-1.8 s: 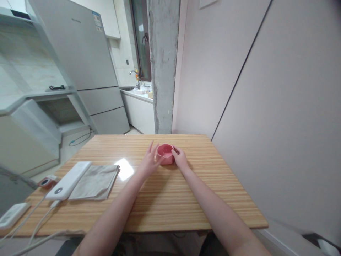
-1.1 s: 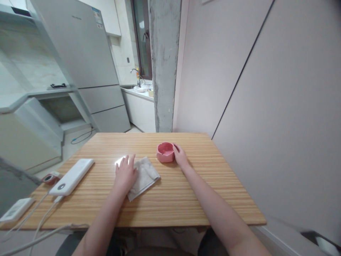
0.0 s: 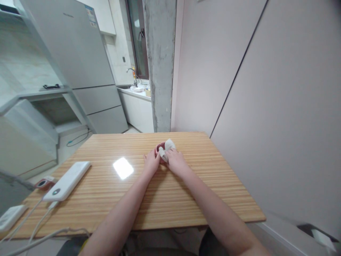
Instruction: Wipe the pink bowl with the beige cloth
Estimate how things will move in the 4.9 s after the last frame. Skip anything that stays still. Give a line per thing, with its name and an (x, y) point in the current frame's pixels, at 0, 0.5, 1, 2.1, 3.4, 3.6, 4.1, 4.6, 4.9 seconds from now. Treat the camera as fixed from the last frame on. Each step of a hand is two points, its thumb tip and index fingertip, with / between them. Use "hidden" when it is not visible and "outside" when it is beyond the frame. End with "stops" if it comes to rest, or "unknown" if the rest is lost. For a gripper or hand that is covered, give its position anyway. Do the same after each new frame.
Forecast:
pink bowl: (161, 151) (160, 147) (156, 148) hidden (158, 148) (159, 144) (158, 145) stops
right hand: (165, 161)/(163, 157) (164, 158)/(162, 158) (162, 157)/(160, 157) (163, 159)/(163, 161) (160, 162)/(159, 160) (162, 158)/(160, 158) (160, 159)/(158, 160) (161, 161)/(160, 163) (160, 163)/(156, 158)

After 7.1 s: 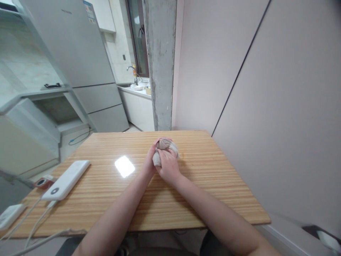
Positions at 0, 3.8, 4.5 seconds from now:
beige cloth: (165, 151) (170, 151) (170, 157)
right hand: (157, 164)/(156, 152) (166, 156)/(162, 154) (171, 144)/(166, 141)

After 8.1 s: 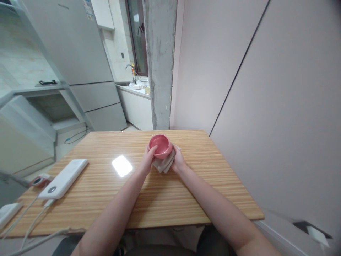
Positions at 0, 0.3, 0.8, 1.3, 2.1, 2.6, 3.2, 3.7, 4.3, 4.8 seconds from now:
pink bowl: (160, 146) (158, 149) (155, 147) (160, 145) (204, 139) stops
beige cloth: (165, 162) (163, 164) (161, 164) (161, 170) (164, 167) (163, 164) (156, 154) (160, 154) stops
left hand: (157, 145)/(157, 142) (151, 145)/(155, 143) (146, 143)/(150, 142) unknown
right hand: (173, 142)/(165, 143) (170, 144)/(162, 145) (165, 146)/(158, 148) (160, 157)/(164, 147) (197, 143)/(205, 140) (180, 145)/(179, 144) (172, 160)/(169, 157) (180, 150)/(182, 144) (181, 149)/(180, 143) (182, 146)/(181, 140)

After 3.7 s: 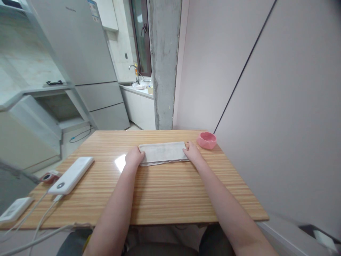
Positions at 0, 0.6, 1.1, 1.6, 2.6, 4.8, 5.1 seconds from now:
left hand: (143, 150)/(140, 150) (142, 152)/(141, 151) (141, 148)/(140, 145) (141, 149)/(140, 144) (144, 155)/(145, 152) (147, 144)/(149, 138) (170, 162)/(175, 155)
right hand: (183, 149)/(185, 144) (184, 149)/(183, 143) (185, 145)/(184, 140) (185, 145)/(183, 141) (191, 152)/(188, 151) (182, 143)/(181, 139) (182, 143)/(181, 139)

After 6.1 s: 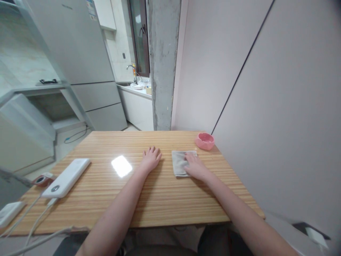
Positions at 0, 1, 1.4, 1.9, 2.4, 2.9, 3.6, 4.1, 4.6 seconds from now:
pink bowl: (205, 142) (205, 142) (205, 142) (205, 142) (205, 141) (162, 147) (108, 146) stops
beige cloth: (184, 163) (213, 170) (213, 170) (213, 170) (213, 170) (213, 170) (214, 169) (184, 167) (109, 173)
left hand: (161, 154)/(159, 148) (169, 156)/(170, 156) (167, 159)/(171, 156) (167, 159)/(171, 157) (170, 156)/(171, 156) (164, 158)/(163, 154) (118, 148)/(113, 148) (141, 148)/(137, 142) (103, 159)/(100, 147)
right hand: (184, 164)/(184, 160) (163, 149)/(160, 151) (163, 150)/(163, 154) (162, 150)/(161, 153) (199, 144)/(202, 142) (161, 157)/(162, 155) (192, 154)/(194, 151) (173, 156)/(173, 157) (175, 145)/(175, 146)

